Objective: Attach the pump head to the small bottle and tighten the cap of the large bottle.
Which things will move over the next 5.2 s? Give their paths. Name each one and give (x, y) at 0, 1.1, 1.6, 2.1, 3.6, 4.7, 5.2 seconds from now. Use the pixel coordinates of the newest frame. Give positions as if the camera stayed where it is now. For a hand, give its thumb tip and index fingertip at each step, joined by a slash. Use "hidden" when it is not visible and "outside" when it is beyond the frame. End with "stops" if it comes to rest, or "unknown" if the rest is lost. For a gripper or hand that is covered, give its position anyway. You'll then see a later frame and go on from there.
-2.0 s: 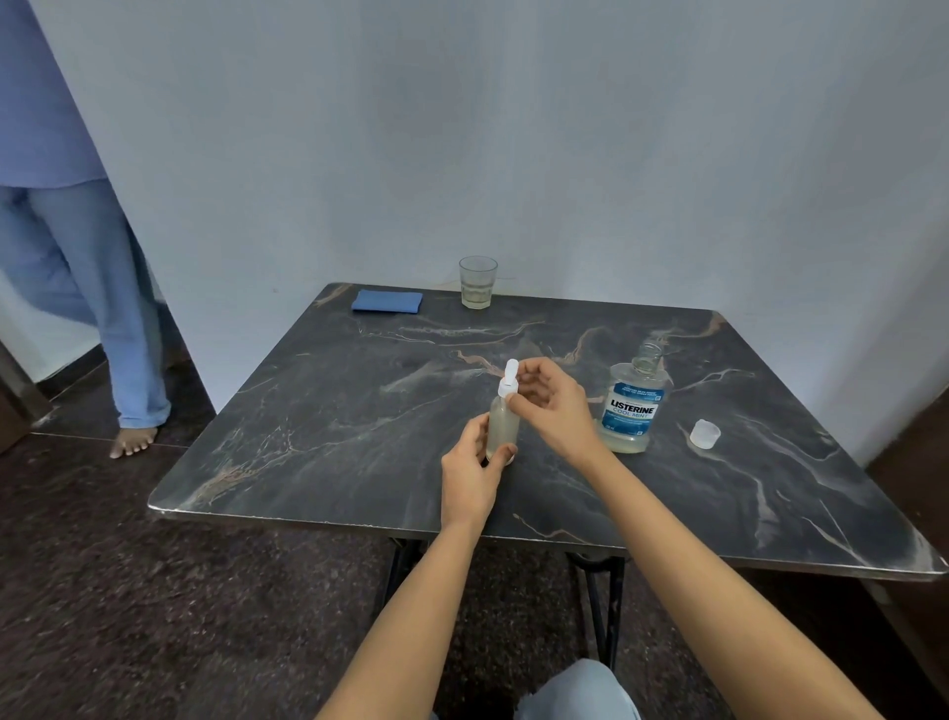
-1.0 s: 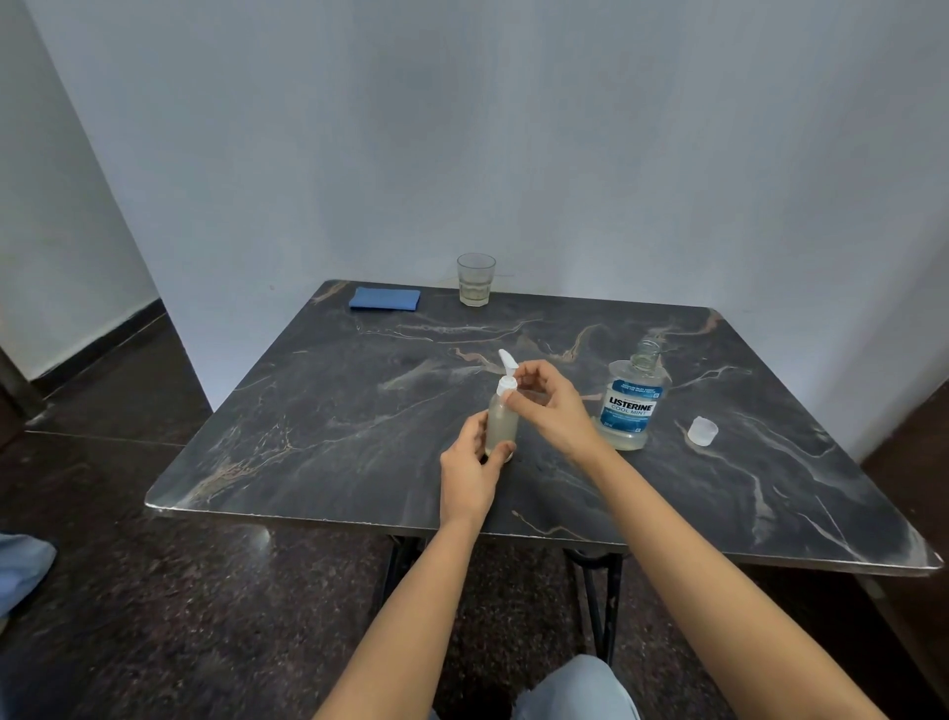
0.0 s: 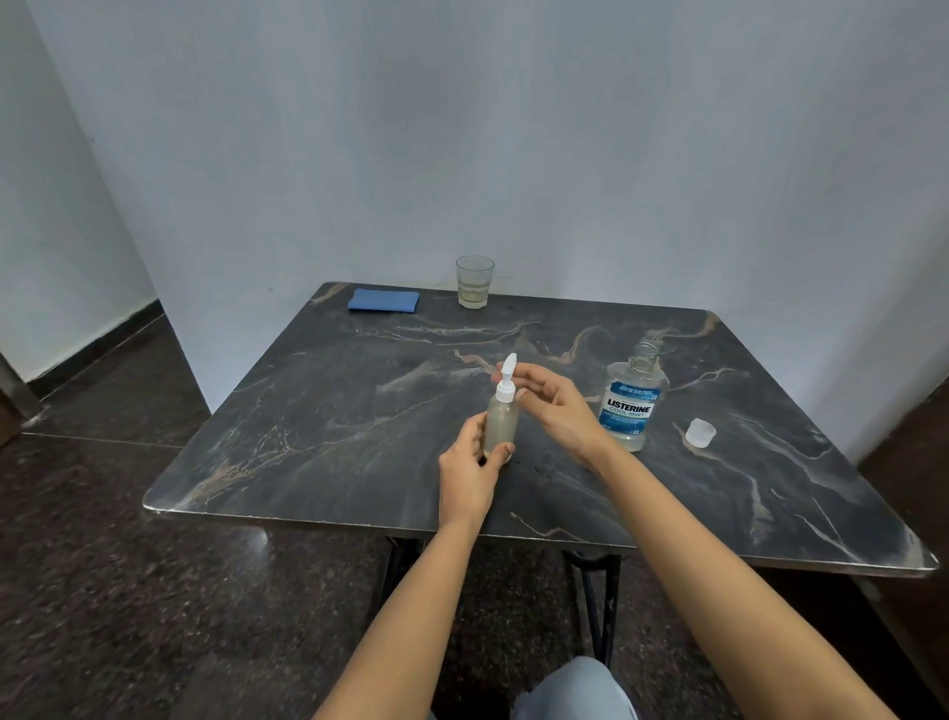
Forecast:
translucent white bottle cap: (700, 434) (700, 434) (700, 434) (700, 434) (698, 436) (650, 334) (646, 352)
left hand: (509, 446)/(495, 416) (508, 444)/(496, 416) (506, 441)/(492, 414) (508, 445)/(492, 415) (629, 425)/(591, 378) (632, 410)/(618, 388) (632, 409)/(619, 387)
right hand: (515, 394)/(500, 371) (509, 395)/(501, 379) (504, 397)/(490, 384) (507, 392)/(498, 374) (695, 433)/(692, 425) (656, 335)/(650, 317) (641, 360)/(646, 338)

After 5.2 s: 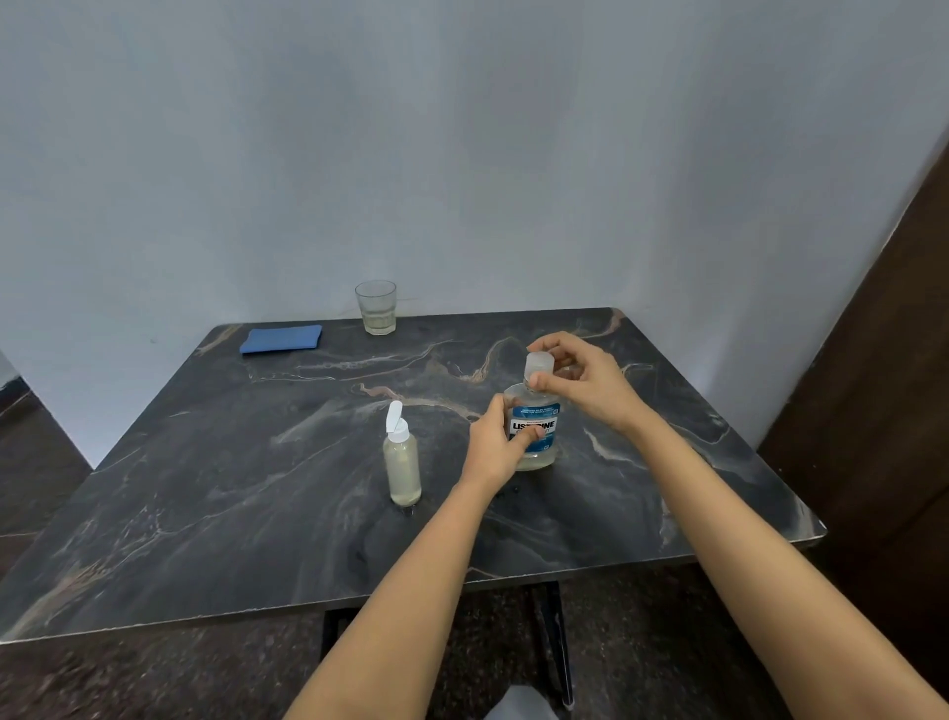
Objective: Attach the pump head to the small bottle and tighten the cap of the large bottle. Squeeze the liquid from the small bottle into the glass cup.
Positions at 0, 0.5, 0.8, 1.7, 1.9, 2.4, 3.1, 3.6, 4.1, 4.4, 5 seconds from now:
left hand: (535, 426)/(520, 405) (535, 428)/(520, 407) (533, 429)/(519, 408) (536, 430)/(519, 408) (536, 430)/(519, 408) (531, 432)/(515, 411) (400, 316)/(392, 295) (339, 363)/(318, 354) (384, 329)/(345, 315) (398, 315)/(354, 298) (394, 319)/(361, 308)
right hand: (530, 379)/(533, 355) (541, 375)/(525, 358) (531, 383)/(556, 364) (516, 370)/(551, 369) (512, 377)/(543, 364) (517, 357)/(551, 374) (486, 344)/(485, 326) (429, 394)/(435, 378) (422, 373)/(429, 375) stops

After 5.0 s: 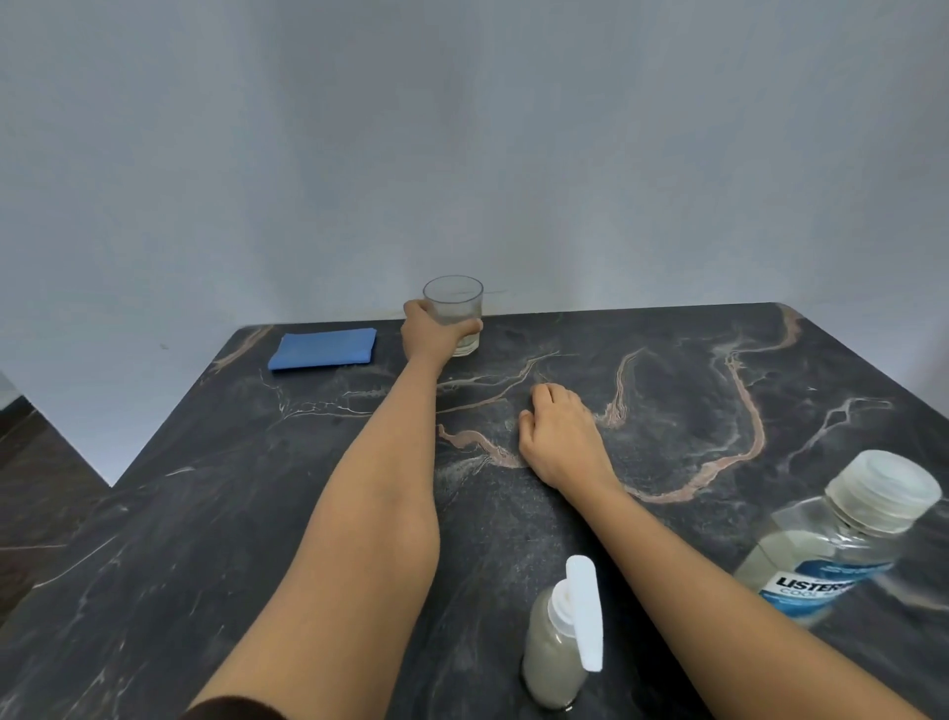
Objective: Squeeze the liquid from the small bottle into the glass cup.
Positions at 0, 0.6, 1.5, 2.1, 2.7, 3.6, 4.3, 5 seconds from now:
white pump head: (580, 610) (580, 610) (542, 565) (392, 555) (389, 569) (397, 558) (597, 459) (582, 452)
small clear bottle: (553, 656) (553, 656) (542, 631) (508, 623) (509, 622) (506, 622) (580, 545) (576, 530)
clear glass cup: (454, 313) (402, 477) (349, 606) (351, 600) (349, 598) (351, 596) (355, 596) (359, 583)
left hand: (480, 323)/(430, 307) (441, 492)/(377, 447) (408, 637)/(332, 566) (406, 634)/(338, 577) (406, 632)/(339, 575) (407, 629)/(341, 576) (415, 634)/(342, 563) (417, 623)/(342, 563)
right hand: (530, 409)/(535, 404) (561, 464)/(543, 443) (508, 620)/(512, 545) (406, 591)/(363, 498) (403, 581)/(363, 522) (409, 567)/(377, 514) (538, 492)/(583, 432) (559, 558)/(587, 497)

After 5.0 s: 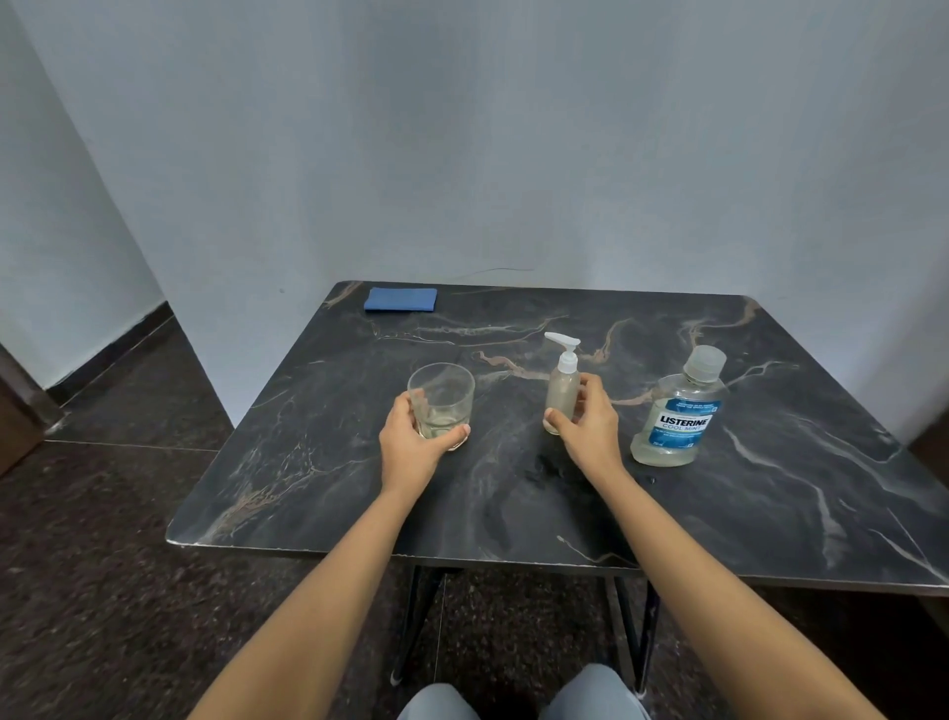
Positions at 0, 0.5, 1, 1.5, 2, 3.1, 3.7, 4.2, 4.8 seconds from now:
white pump head: (566, 350) (563, 277) (561, 243) (552, 243) stops
small clear bottle: (560, 401) (554, 321) (551, 279) stops
large Listerine bottle: (682, 417) (682, 417) (682, 417) (682, 417) (682, 417) (682, 412) (647, 298) (616, 276) (612, 272)
translucent white bottle cap: (704, 362) (704, 362) (704, 362) (704, 362) (704, 362) (704, 361) (663, 251) (624, 237) (621, 231)
clear glass cup: (442, 402) (471, 323) (478, 276) stops
left hand: (469, 429)/(431, 397) (491, 341)/(457, 316) (494, 290)/(467, 276) (500, 290)/(465, 274) (503, 320)/(464, 311) (543, 422)/(516, 398) (520, 348)/(496, 327) (526, 341)/(508, 326) (522, 334)/(507, 325)
right hand: (549, 414)/(569, 383) (548, 328)/(562, 304) (545, 291)/(560, 271) (544, 294)/(556, 281) (551, 327)/(564, 305) (641, 416)/(706, 404) (613, 300)/(654, 291) (591, 281)/(623, 272) (586, 297)/(633, 286)

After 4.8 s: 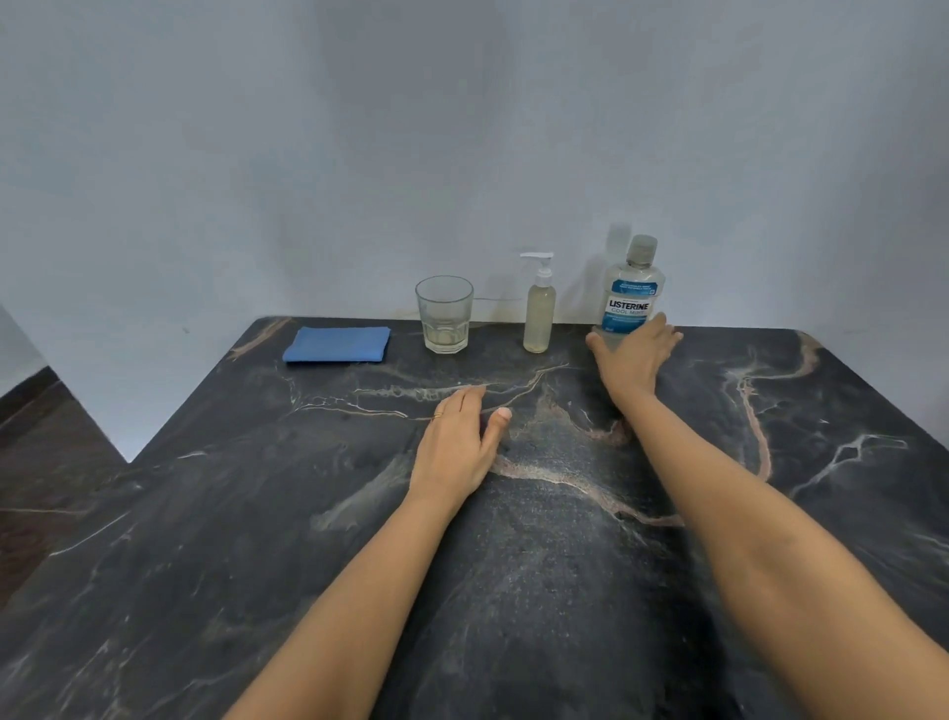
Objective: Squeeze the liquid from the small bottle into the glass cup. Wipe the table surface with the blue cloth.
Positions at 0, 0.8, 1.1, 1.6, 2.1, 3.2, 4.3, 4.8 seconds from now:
folded blue cloth: (338, 344) (338, 344) (335, 344) (397, 397) (708, 544) outside outside outside
left hand: (503, 407)/(482, 388) (333, 445)/(317, 437) (330, 441)/(315, 432) (318, 450)/(319, 465) (395, 621)/(387, 613) outside/(282, 701) outside/(257, 648) outside/(257, 652)
right hand: (593, 340)/(656, 324) (371, 361)/(356, 341) (363, 360)/(353, 358) (416, 373)/(411, 368) (792, 524)/(747, 502) outside outside/(521, 681) outside

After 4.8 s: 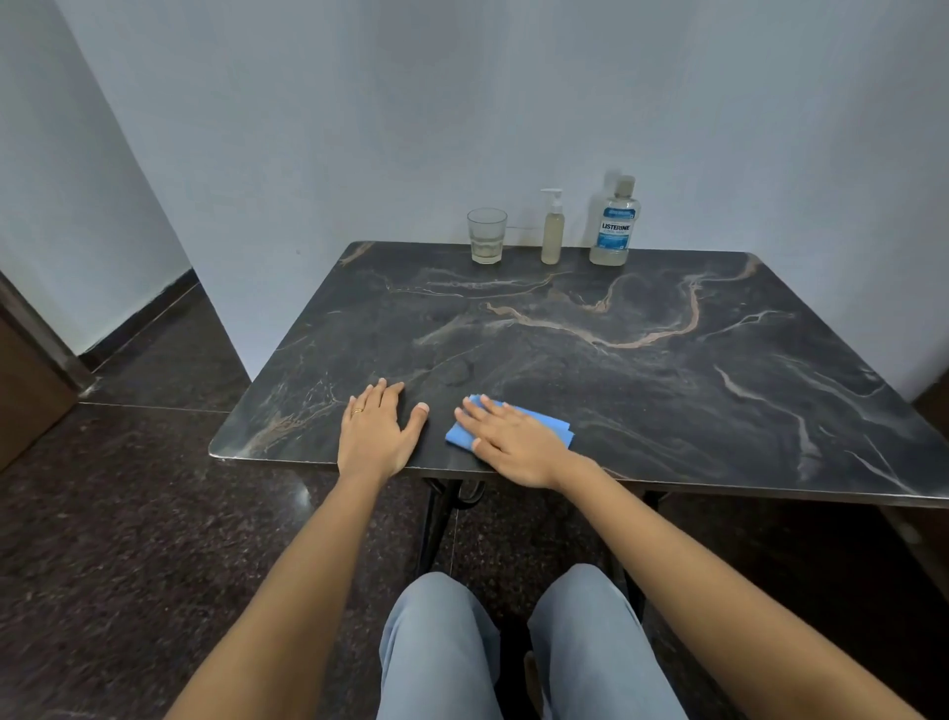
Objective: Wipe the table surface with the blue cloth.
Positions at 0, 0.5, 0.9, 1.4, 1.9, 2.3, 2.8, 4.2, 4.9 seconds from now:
folded blue cloth: (509, 429) (537, 401) (549, 438) (471, 431) (487, 353) (425, 433) (512, 343) (417, 354) (486, 337)
left hand: (421, 404)/(397, 384) (421, 403)/(398, 384) (411, 401)/(395, 385) (359, 394)/(349, 384) (361, 393)/(344, 382) (341, 385)/(334, 387) (310, 387)/(313, 379) (273, 375)/(282, 396) (276, 374)/(279, 395)
right hand: (476, 436)/(461, 404) (498, 404)/(492, 374) (523, 434)/(506, 401) (442, 440)/(426, 407) (451, 353)/(453, 331) (403, 445)/(383, 414) (484, 335)/(483, 315) (387, 355)/(388, 332) (454, 331)/(453, 312)

